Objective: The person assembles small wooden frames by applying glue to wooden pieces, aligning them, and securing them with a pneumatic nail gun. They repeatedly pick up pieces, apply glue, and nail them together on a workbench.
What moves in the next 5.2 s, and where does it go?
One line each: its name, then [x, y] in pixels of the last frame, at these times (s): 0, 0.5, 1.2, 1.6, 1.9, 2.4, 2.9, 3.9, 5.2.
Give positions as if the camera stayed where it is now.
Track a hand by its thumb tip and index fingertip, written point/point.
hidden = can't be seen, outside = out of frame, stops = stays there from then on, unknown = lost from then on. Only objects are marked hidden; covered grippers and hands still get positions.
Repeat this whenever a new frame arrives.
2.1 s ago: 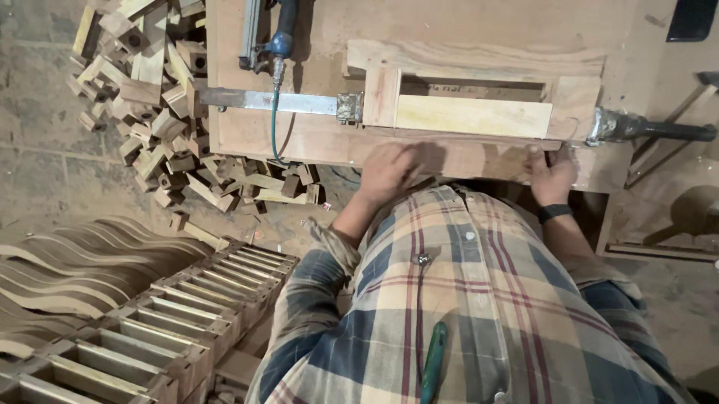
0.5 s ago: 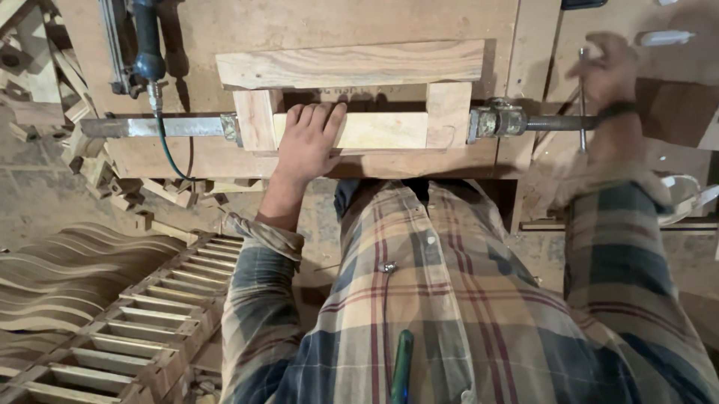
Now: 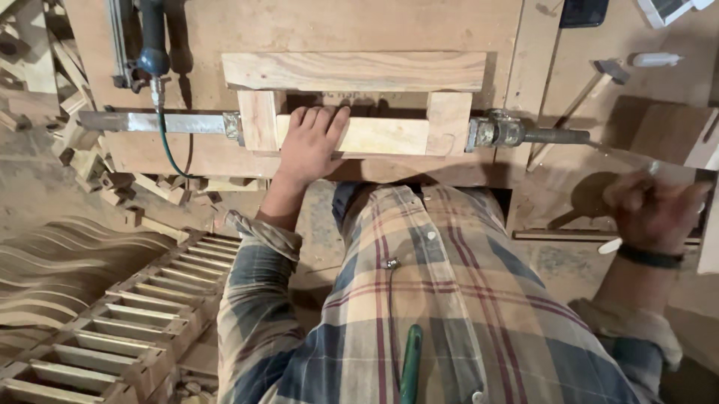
wooden-handled hammer: [584, 99] [584, 99] [584, 99] [584, 99] [584, 99] [615, 98] [390, 83] [329, 83] [336, 157]
bar clamp's metal screw handle: [601, 146] [576, 130] [565, 127] [591, 144] [593, 140] [585, 133] stops
left hand: [344, 158]/[346, 107] [352, 151]/[347, 102] [383, 146]/[376, 89] [364, 151]/[371, 100] [362, 153]/[364, 99] [291, 146]/[253, 107] [299, 136]/[263, 97] [283, 126]/[262, 91] [290, 143]/[266, 95]
right hand: [700, 191]/[644, 192] [561, 63]/[547, 73] [571, 111]/[582, 88] [617, 153]/[597, 145] [561, 140]/[583, 120] [599, 120]/[605, 114] [447, 109]/[429, 74] [382, 115]/[356, 80] [390, 164]/[367, 153]

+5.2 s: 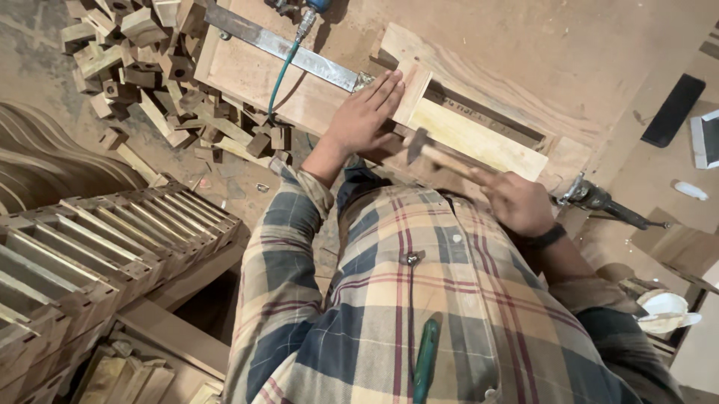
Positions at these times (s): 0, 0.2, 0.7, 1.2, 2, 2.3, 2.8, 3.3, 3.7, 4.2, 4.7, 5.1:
wooden-handled hammer: [449, 162] [483, 139] [518, 217] [544, 233] [584, 224] [564, 214] [455, 200] [467, 188] [540, 100] [545, 98] stops
bar clamp's metal screw handle: [648, 223] [648, 223] [648, 223] [648, 223] [648, 223] [648, 223] [648, 223] [648, 223] [648, 223] [625, 214] [605, 246] [624, 271]
left hand: [389, 135]/[400, 83] [407, 129]/[401, 81] [408, 146]/[403, 86] [448, 165]/[482, 118] [454, 169]/[483, 119] [453, 170]/[485, 119] [385, 132]/[418, 101] [396, 126]/[419, 100] [450, 167]/[476, 123] [467, 168]/[489, 122] [481, 183]/[492, 130] [476, 185]/[495, 136]
right hand: [488, 189]/[475, 171] [496, 176]/[494, 151] [532, 250]/[537, 234] [574, 255]/[579, 250] [577, 254]/[574, 249] [562, 252]/[557, 251] [488, 224]/[491, 214] [493, 217]/[500, 208] [534, 154]/[543, 149] [613, 206]/[604, 216] [585, 269]/[572, 280] [659, 293]/[665, 279]

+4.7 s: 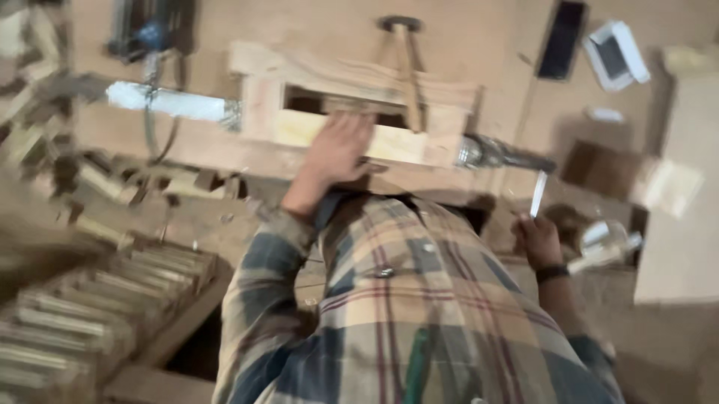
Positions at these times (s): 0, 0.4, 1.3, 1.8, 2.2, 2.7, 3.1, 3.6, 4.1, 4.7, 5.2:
wooden-handled hammer: [406, 67] [406, 67] [406, 67] [473, 73] [447, 184] [369, 175] [341, 149] [370, 170] [340, 192] [326, 205] [320, 198]
bar clamp's metal screw handle: [540, 189] [551, 211] [545, 161] stops
left hand: [381, 167]/[371, 113] [373, 172]/[372, 119] [428, 170]/[392, 104] [298, 142]/[271, 104] [289, 152]/[288, 117] [279, 150]/[273, 109] [258, 156]/[227, 102] [297, 135]/[292, 91] [348, 145]/[349, 121] [349, 147]/[349, 121] [349, 145]/[338, 124]
right hand: [526, 217]/[518, 231] [578, 230]/[586, 211] [479, 110]/[494, 95] [464, 130]/[477, 93] [433, 237]/[439, 238] [369, 222]/[383, 225] [358, 198]/[368, 205] [353, 196]/[349, 201] [341, 195]/[333, 181] [337, 200]/[331, 189] [337, 198]/[319, 191]

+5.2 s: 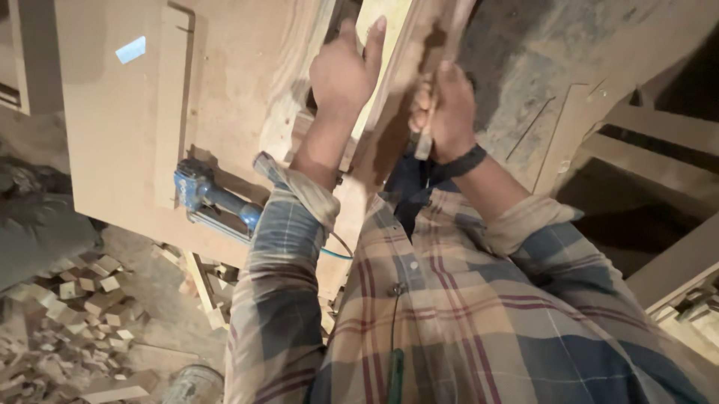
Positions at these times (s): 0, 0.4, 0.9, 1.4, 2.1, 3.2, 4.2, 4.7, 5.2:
wooden-handled hammer: [436, 79] [449, 11] outside outside outside hidden outside stops
blue pneumatic nail gun: [213, 200] [213, 200] [213, 200] [213, 200] [213, 200] outside [337, 109] [327, 88] outside
left hand: [381, 25]/[355, 39] [405, 51]/[356, 33] [401, 41]/[353, 6] outside [385, 51]/[311, 99] [333, 103]/[279, 108] [427, 32]/[404, 7] [416, 51]/[392, 25] [402, 72]/[376, 56]
right hand: [444, 58]/[427, 83] outside outside outside outside outside [372, 52]/[384, 43] [360, 50]/[377, 37] outside

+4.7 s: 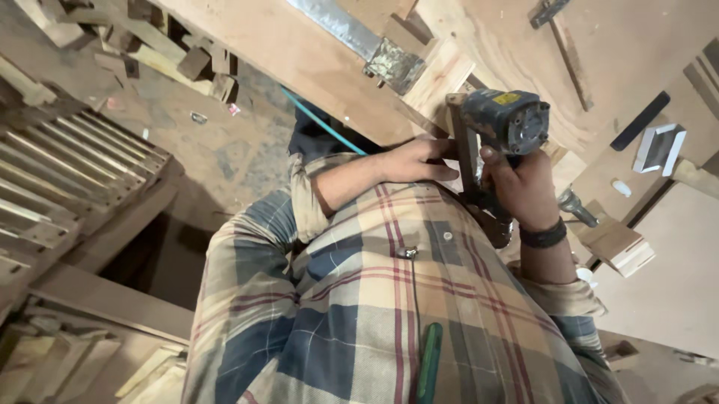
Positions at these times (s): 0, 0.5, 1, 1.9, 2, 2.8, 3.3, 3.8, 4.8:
blue pneumatic nail gun: [500, 140] [541, 181] [563, 234] [556, 236] [553, 238] [576, 213] outside outside outside
bar clamp's metal screw handle: [586, 219] [586, 219] [586, 219] [586, 219] [586, 219] [586, 219] [586, 219] [579, 213] [569, 204]
left hand: [453, 176]/[468, 158] [434, 159]/[449, 138] [420, 141]/[444, 93] [420, 143]/[441, 91] [420, 141]/[442, 90] [427, 155]/[447, 112] [357, 1]/outside [453, 77]/[472, 45] [474, 156]/[492, 106]
right hand: [485, 149]/[484, 160] [528, 181]/[522, 187] [548, 226]/[537, 235] [540, 232]/[528, 242] [538, 235]/[525, 246] [572, 214]/[559, 212] outside [576, 161]/[577, 176] [535, 191]/[520, 197]

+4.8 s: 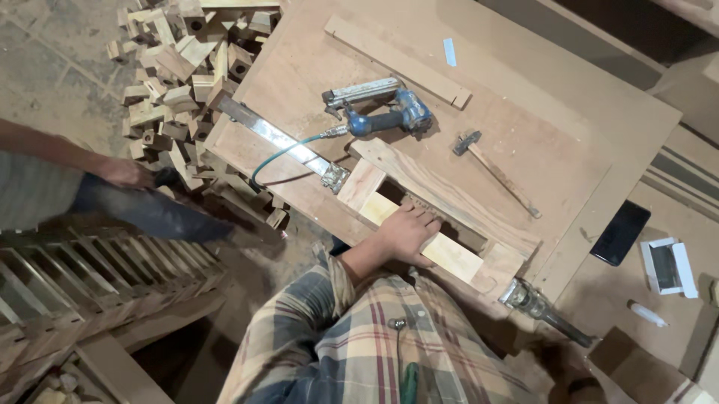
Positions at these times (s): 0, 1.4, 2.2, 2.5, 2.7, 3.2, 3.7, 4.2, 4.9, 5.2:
bar clamp's metal screw handle: [586, 342] [572, 362] [561, 359] [587, 360] [555, 374] [570, 347] [576, 327] stops
wooden frame, pale rail with end blocks: [425, 239] [425, 239] [425, 239] [425, 239] [425, 239] [425, 239] [425, 239] [482, 268] [189, 45] hidden
wooden frame, pale rail with end blocks: hidden hidden hidden hidden hidden hidden hidden [465, 306] [403, 265] [408, 290]
left hand: [429, 266]/[438, 222] [421, 279]/[426, 242] [410, 259]/[414, 221] [417, 259]/[423, 222] [413, 256]/[418, 221] [410, 243]/[426, 210] [419, 251]/[430, 216] [434, 263]/[482, 248] [165, 18]/[162, 19] [295, 69]/[292, 43]
right hand: [547, 325]/[532, 333] [579, 380]/[548, 380] [586, 399]/[546, 363] [582, 380]/[565, 360] [566, 402]/[544, 375] [541, 358]/[548, 348] outside/[508, 396] [416, 297]/[467, 263] [380, 284]/[415, 274] [378, 307]/[420, 302]

